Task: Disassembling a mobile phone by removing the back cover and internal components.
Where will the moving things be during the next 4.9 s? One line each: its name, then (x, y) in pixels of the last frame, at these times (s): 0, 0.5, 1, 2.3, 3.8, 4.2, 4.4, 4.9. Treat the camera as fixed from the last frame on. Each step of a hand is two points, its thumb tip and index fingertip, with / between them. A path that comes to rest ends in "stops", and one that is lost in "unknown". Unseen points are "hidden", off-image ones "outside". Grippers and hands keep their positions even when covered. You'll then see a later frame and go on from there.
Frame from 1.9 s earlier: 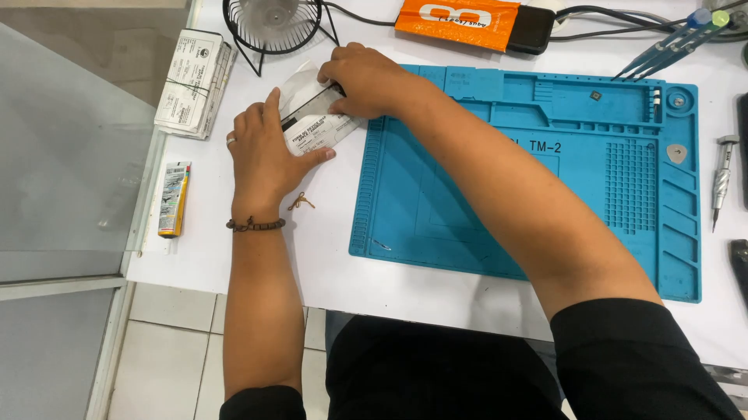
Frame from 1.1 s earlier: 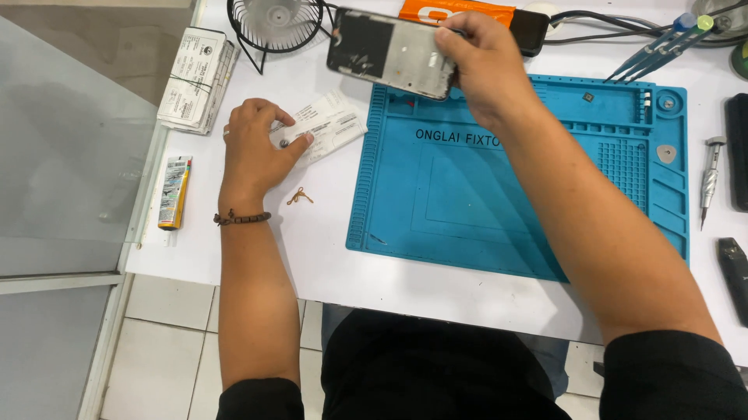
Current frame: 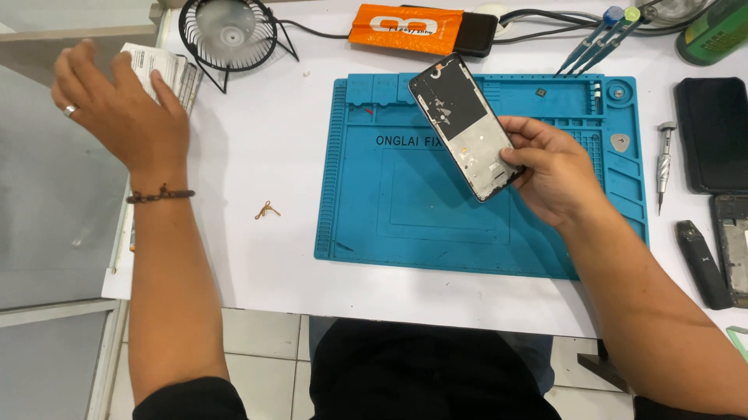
blue phone without screen: (466, 127) (507, 130) (510, 123) (440, 156) (461, 194) stops
folded white paper receipt: (145, 77) (148, 101) stops
orange cardboard sleeve: (407, 27) (412, 31) (374, 18) (246, 166) stops
white-handled SIM ejector pin: (597, 86) (597, 86) (597, 86) (597, 86) (597, 86) (599, 95) (582, 97) (496, 175)
left hand: (151, 74)/(126, 63) (382, 49)/(396, 31) (331, 41)/(341, 26) (470, 182)/(437, 112) (486, 222)/(449, 125) (488, 220)/(447, 125) (483, 216)/(443, 124) (479, 220)/(444, 126)
right hand: (503, 156)/(490, 124) (534, 119)/(492, 134) (536, 154)/(494, 130) (506, 142)/(500, 126) (611, 96)/(600, 87) (606, 100)/(610, 95) (578, 96)/(593, 91) (492, 178)/(507, 173)

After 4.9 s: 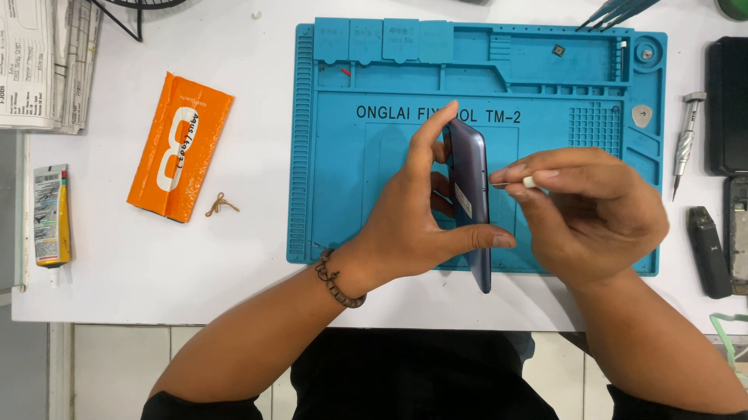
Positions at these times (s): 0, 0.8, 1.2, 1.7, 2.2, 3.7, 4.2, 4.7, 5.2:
blue phone without screen: (471, 203) (484, 226) (482, 234) (477, 234) (480, 237) (481, 212) (475, 203) (471, 201) (469, 200)
white-handled SIM ejector pin: (526, 182) (572, 181) (579, 177) (584, 176) (592, 174) (549, 209) (527, 198) (514, 198) (506, 202)
left hand: (504, 243)/(453, 107) (471, 250)/(484, 114) (458, 244)/(495, 127) (449, 233)/(497, 129) (453, 246)/(503, 130) (493, 266)/(481, 112) (506, 253)/(466, 108) (507, 246)/(461, 108) (505, 243)/(457, 110)
right hand: (513, 180)/(540, 179) (544, 181)/(574, 178) (551, 171)/(585, 175) (561, 171)/(594, 170) (571, 171)/(601, 168) (519, 212)/(542, 198) (504, 200)/(526, 196) (501, 193)/(523, 196) (499, 195)/(512, 202)

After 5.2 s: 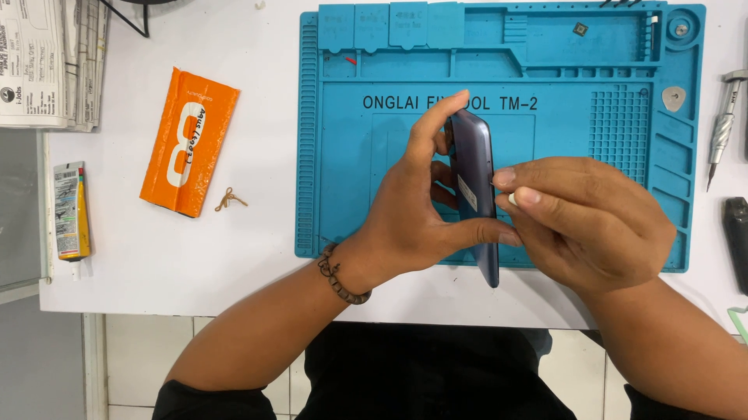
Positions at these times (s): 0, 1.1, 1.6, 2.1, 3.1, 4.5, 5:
blue phone without screen: (477, 195) (477, 202) (475, 201) (472, 194) (451, 120) (461, 105) (452, 111)
white-handled SIM ejector pin: (512, 198) (503, 204) (498, 212) (702, 15) (656, 24) stops
left hand: (514, 240)/(464, 99) (514, 241)/(472, 109) (518, 241)/(491, 124) (503, 217)/(469, 87) (451, 161)/(392, 39) (398, 122)/(390, 78) (399, 120)/(389, 89)
right hand: (509, 189)/(522, 196) (500, 203)/(512, 203) (515, 214)/(509, 215) (694, 11)/(711, 11) (456, 201)/(478, 92) (458, 174)/(515, 78) (453, 174)/(507, 85)

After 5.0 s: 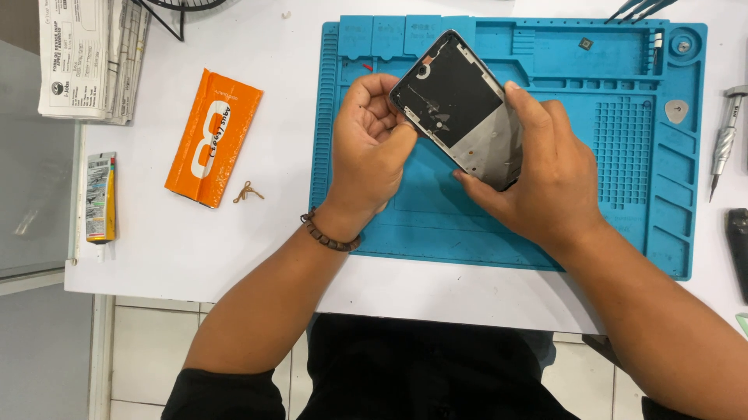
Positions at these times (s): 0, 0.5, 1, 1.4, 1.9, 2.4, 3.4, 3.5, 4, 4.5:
blue phone without screen: (463, 112) (480, 99) (487, 92) (507, 81) (495, 105) (469, 118) (467, 110) (466, 110) (472, 109) (473, 108)
small dark SIM tray: hidden (420, 106) (426, 104) (408, 93) (385, 97) hidden hidden hidden hidden hidden
left hand: (413, 119)/(405, 90) (415, 106)/(411, 79) (415, 106)/(410, 113) (393, 98)/(394, 101) (373, 87)/(360, 89) (424, 117)/(421, 46) (420, 123)/(415, 50) (420, 122)/(415, 51) (428, 126)/(417, 43) (421, 120)/(411, 45)
right hand: (463, 174)/(516, 89) (469, 167)/(530, 79) (477, 160)/(539, 69) (492, 149)/(561, 61) (498, 160)/(507, 86) (470, 188)/(486, 96) (460, 185)/(511, 89) (459, 185)/(512, 89) (460, 186)/(513, 89) (457, 185)/(529, 87)

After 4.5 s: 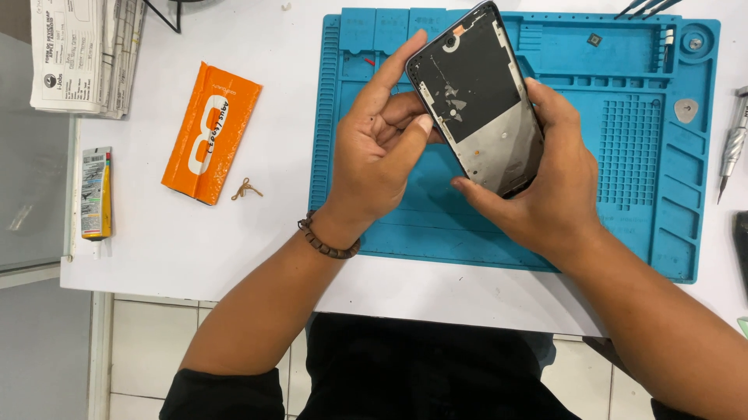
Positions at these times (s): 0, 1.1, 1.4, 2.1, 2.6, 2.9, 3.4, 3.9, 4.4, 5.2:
blue phone without screen: (478, 105) (479, 106) (480, 108) (474, 111) (475, 111) (486, 125) (494, 142) (508, 157) (503, 171) (497, 191)
left hand: (425, 117)/(416, 39) (426, 123)/(450, 120) (424, 125)/(452, 113) (419, 120)/(425, 51) (420, 122)/(429, 56) (432, 135)/(452, 79) (434, 148)/(464, 118) (437, 174)/(482, 134) (436, 190)/(492, 131) (445, 203)/(489, 172)
right hand: (460, 184)/(537, 85) (460, 189)/(545, 88) (462, 188)/(546, 88) (465, 196)/(526, 91) (463, 193)/(527, 82) (463, 193)/(530, 79) (463, 192)/(544, 93) (492, 192)/(541, 103) (486, 207)/(518, 118) (479, 216)/(507, 151)

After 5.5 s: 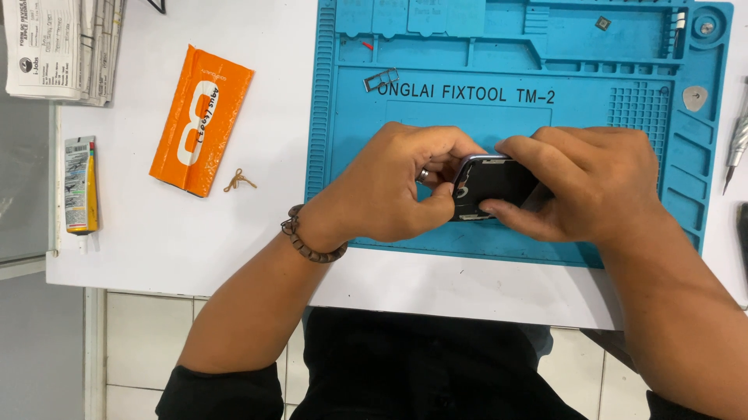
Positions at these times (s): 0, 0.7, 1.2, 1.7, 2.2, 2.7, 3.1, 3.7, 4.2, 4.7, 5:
blue phone without screen: (496, 187) (499, 197) (523, 58) (546, 79) (524, 92) (498, 98) (488, 106) (480, 114) (472, 122) stops
left hand: (449, 190)/(484, 177) (452, 187)/(502, 163) (445, 144)/(460, 92) (478, 191)/(506, 104) (471, 184)/(501, 132) (460, 168)/(483, 140) (453, 155)/(479, 113) (439, 149)/(463, 133) (425, 135)/(443, 109) (409, 115)/(428, 64) (409, 117)/(428, 74)
right hand: (487, 192)/(508, 152) (487, 203)/(510, 145) (584, 113)/(611, 33) (498, 155)/(587, 39) (491, 162)/(578, 36) (464, 185)/(564, 42) (463, 198)/(545, 51) (460, 205)/(537, 58) (465, 213)/(525, 65) (475, 220)/(517, 71) (479, 212)/(520, 72)

